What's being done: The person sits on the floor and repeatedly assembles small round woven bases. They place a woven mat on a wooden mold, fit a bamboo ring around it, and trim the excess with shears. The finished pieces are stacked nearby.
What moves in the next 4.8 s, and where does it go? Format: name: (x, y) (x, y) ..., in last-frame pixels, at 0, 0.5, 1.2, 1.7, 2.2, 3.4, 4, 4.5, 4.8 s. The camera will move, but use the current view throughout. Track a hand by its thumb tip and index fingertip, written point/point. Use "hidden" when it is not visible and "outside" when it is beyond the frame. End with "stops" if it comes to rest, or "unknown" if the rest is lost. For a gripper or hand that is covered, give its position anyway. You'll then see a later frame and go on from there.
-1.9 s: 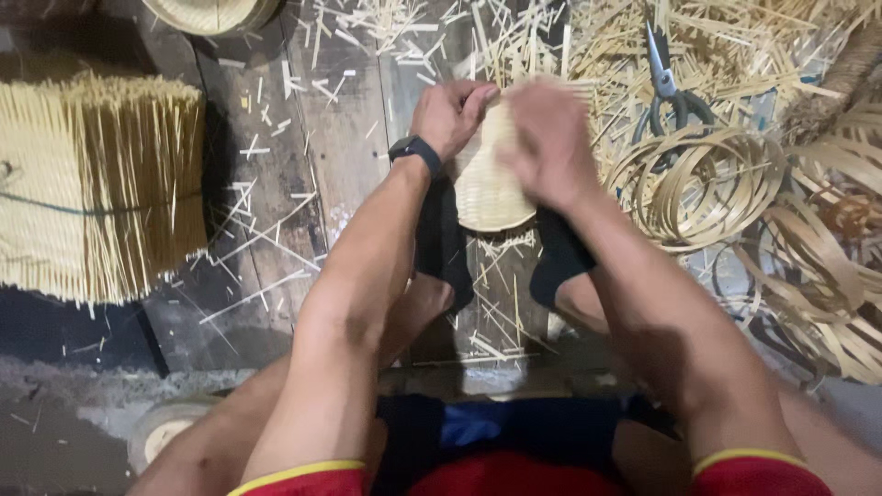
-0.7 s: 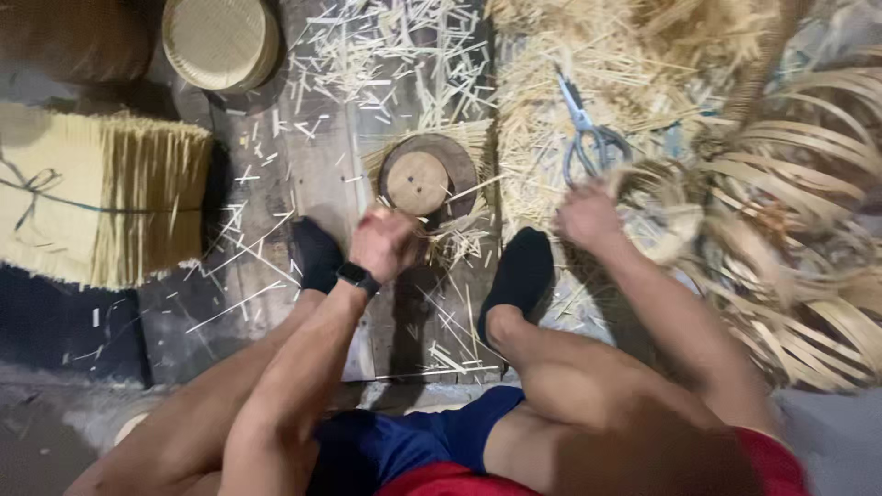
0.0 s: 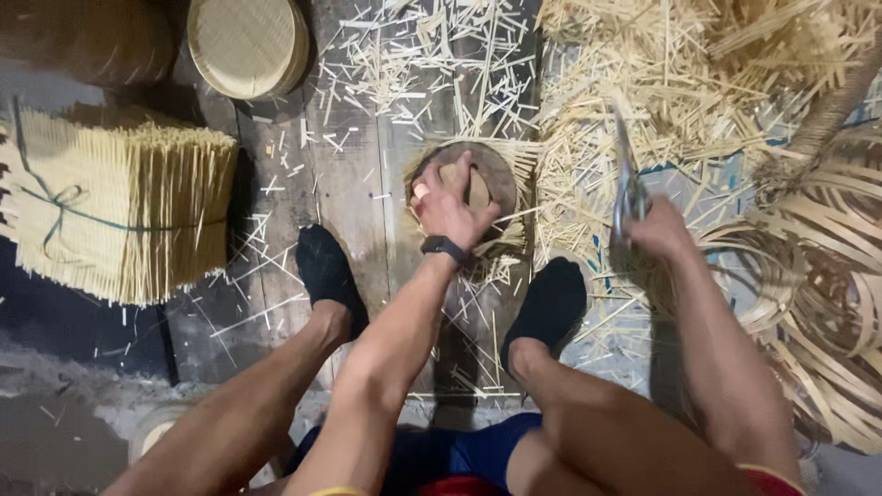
grey-handled metal shears: (627, 179) (565, 220) (577, 197) (567, 184) (572, 182) (564, 188) (551, 180) (547, 179) (638, 131)
round wooden mold: (466, 190) (490, 200) (501, 210) (492, 206) (481, 207) (484, 211) (484, 217) (485, 220) (491, 216)
round woven bamboo tray: (471, 196) (495, 202) (501, 212) (492, 208) (481, 207) (485, 212) (484, 217) (485, 221) (491, 217)
left hand: (495, 214)/(466, 153) (518, 220)/(480, 170) (510, 250)/(519, 180) (510, 240)/(498, 176) (510, 244)/(492, 178) (506, 252)/(486, 178) (481, 273)/(514, 207) (469, 273)/(519, 229) (506, 239)/(514, 183)
right hand: (620, 234)/(633, 221) (567, 244)/(590, 248) (592, 230)/(616, 191) (589, 201)/(610, 192) (593, 198)/(605, 184) (587, 210)/(593, 188) (559, 193)/(581, 161) (565, 167)/(571, 185) (634, 167)/(651, 156)

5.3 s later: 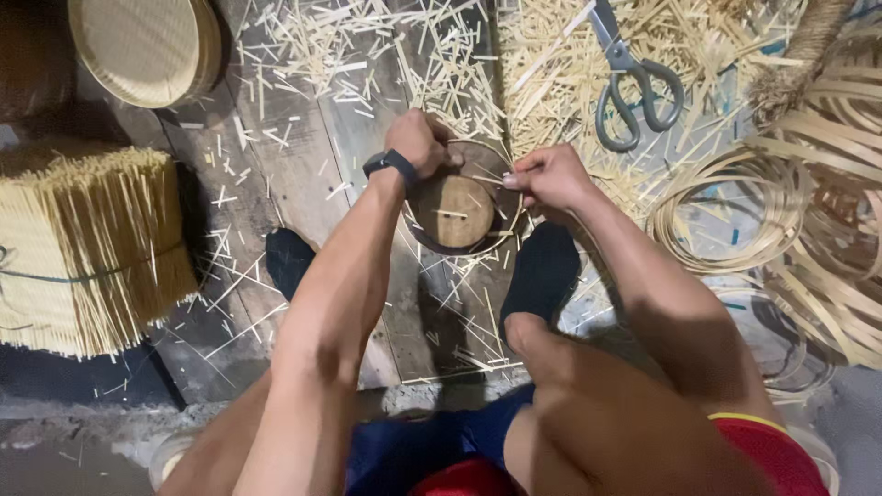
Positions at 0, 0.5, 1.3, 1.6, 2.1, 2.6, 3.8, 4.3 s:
round wooden mold: (460, 201) (464, 204) (462, 207) (466, 184) (462, 182) (477, 219) (604, 162) (592, 153)
round woven bamboo tray: (463, 198) (467, 201) (464, 203) (470, 181) (462, 178) (475, 177) (414, 171) (128, 24)
left hand: (458, 157)/(449, 137) (457, 157)/(448, 136) (414, 173)/(404, 171) (437, 227)/(443, 226) (429, 234)/(415, 196) (447, 191)/(447, 164) (396, 241)/(413, 215) (201, 101)/(195, 68)
right hand: (507, 181)/(513, 175) (506, 178)/(516, 177) (515, 193)/(519, 190) (512, 214)/(507, 220) (498, 208)/(548, 152) (446, 241)/(501, 185) (582, 185)/(636, 119) (593, 181)/(644, 120)

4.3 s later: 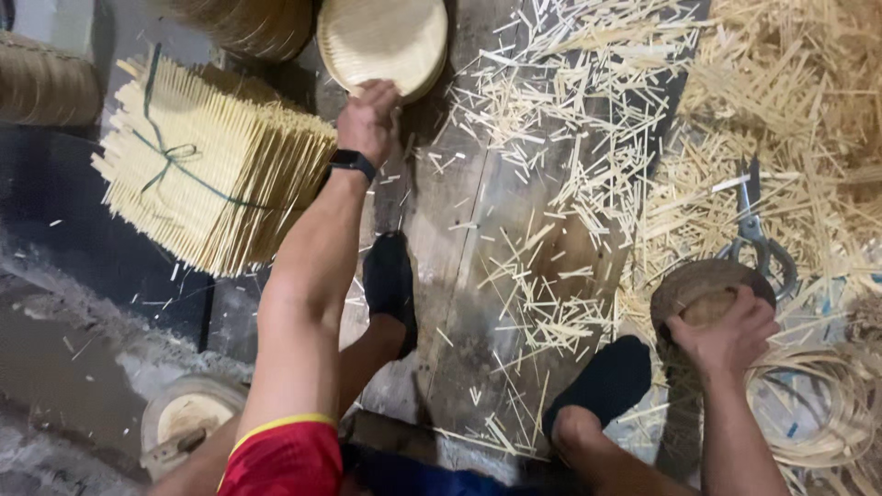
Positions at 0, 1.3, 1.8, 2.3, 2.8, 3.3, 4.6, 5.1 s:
grey-handled metal shears: (751, 231) (751, 231) (767, 244) (624, 240) (333, 199) (612, 250) (712, 304) (716, 309)
round wooden mold: (710, 303) (554, 253) (562, 250) stops
green tie string: (171, 157) (171, 157) (196, 153) (188, 169) (164, 178) hidden hidden hidden
square woven bamboo mat: (176, 160) (176, 160) (176, 160) (176, 160) (176, 160) (176, 160) outside (193, 175)
left hand: (387, 115)/(401, 91) (447, 205)/(446, 192) (190, 149)/(162, 163) (183, 150)/(180, 156) (179, 158)/(184, 164) outside (53, 208)/(36, 192) (272, 234)/(247, 195)
right hand: (674, 320)/(740, 290) (618, 272)/(616, 267) (741, 294)/(777, 273) (621, 264)/(626, 226) (361, 211)/(370, 175) (583, 256)/(600, 229) (682, 330)/(698, 340) (682, 323)/(705, 334)

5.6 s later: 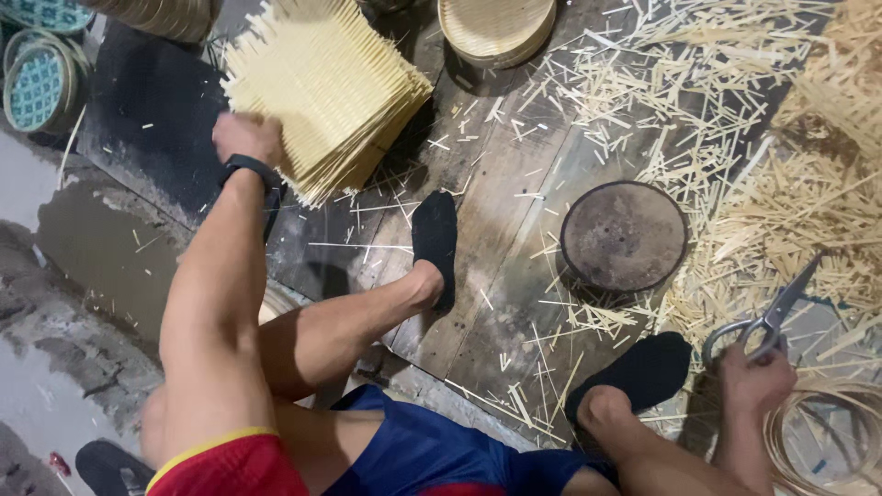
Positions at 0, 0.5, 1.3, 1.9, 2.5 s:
grey-handled metal shears: (769, 320) (787, 287) (758, 322) stops
square woven bamboo mat: (317, 80) (337, 54) (617, 236) stops
left hand: (276, 117)/(270, 114) (236, 21)/(234, 38) (562, 226)/(536, 188) (572, 280)/(572, 283) (574, 289)/(571, 295)
right hand: (735, 344)/(752, 347) (742, 297)/(762, 291) (656, 273)/(667, 265) (658, 273)/(670, 274) outside

